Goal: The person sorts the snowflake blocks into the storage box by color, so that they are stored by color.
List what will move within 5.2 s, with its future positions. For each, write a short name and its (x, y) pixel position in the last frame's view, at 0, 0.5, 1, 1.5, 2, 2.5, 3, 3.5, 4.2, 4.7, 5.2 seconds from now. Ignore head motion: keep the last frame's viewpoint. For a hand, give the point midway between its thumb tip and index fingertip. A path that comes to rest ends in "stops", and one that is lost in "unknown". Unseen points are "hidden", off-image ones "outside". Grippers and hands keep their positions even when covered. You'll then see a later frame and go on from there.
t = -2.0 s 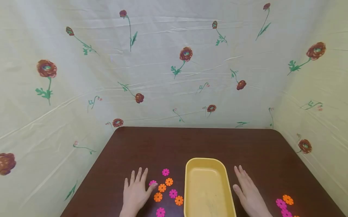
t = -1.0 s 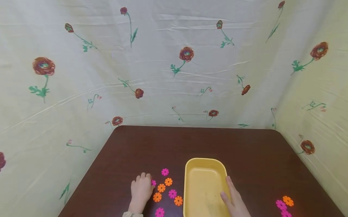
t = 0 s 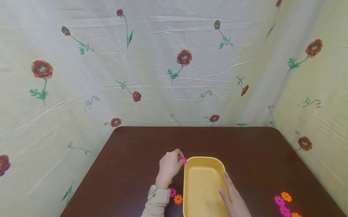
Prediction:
pink snowflake block: (184, 160) (210, 164) (212, 167) stops
pink snowflake block: (165, 168) (165, 168) (165, 168) (165, 168) (165, 168) (165, 168) (166, 164) (168, 165) (168, 164) (174, 157) (188, 152)
left hand: (178, 159) (202, 161) (205, 164) (204, 150) (168, 151) (162, 161) (162, 163) (162, 164) (162, 163) (167, 157) (182, 151)
right hand: (215, 180) (213, 175) (213, 170) (213, 170) (214, 169) stops

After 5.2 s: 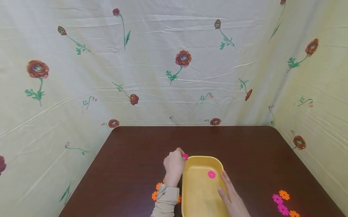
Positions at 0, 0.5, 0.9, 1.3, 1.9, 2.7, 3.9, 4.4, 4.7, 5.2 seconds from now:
pink snowflake block: (185, 157) (200, 159) (205, 164) (205, 172) (205, 172) hidden (204, 174) stops
left hand: (178, 156) (193, 158) (196, 164) (197, 169) (196, 169) (196, 170) (179, 156) (173, 168) (170, 175) (165, 187)

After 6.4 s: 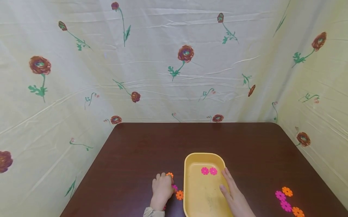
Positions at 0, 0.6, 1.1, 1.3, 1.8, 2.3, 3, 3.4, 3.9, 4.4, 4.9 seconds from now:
pink snowflake block: (174, 189) (175, 190) (175, 181) (175, 171) (201, 161) (214, 162) (215, 178) (215, 181) stops
left hand: (169, 187) (170, 190) (169, 179) (170, 169) (194, 158) (207, 161) (209, 176) (209, 177) (208, 177) (209, 177) (212, 172)

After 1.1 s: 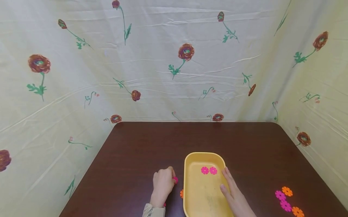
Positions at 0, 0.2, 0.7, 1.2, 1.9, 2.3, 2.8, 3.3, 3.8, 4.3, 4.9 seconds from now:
pink snowflake block: (175, 180) (175, 171) (201, 160) (214, 162) (214, 177) (215, 180) stops
left hand: (169, 178) (169, 169) (194, 158) (207, 161) (209, 175) (209, 177) (208, 177) (208, 177) (212, 172) (197, 160) (182, 168)

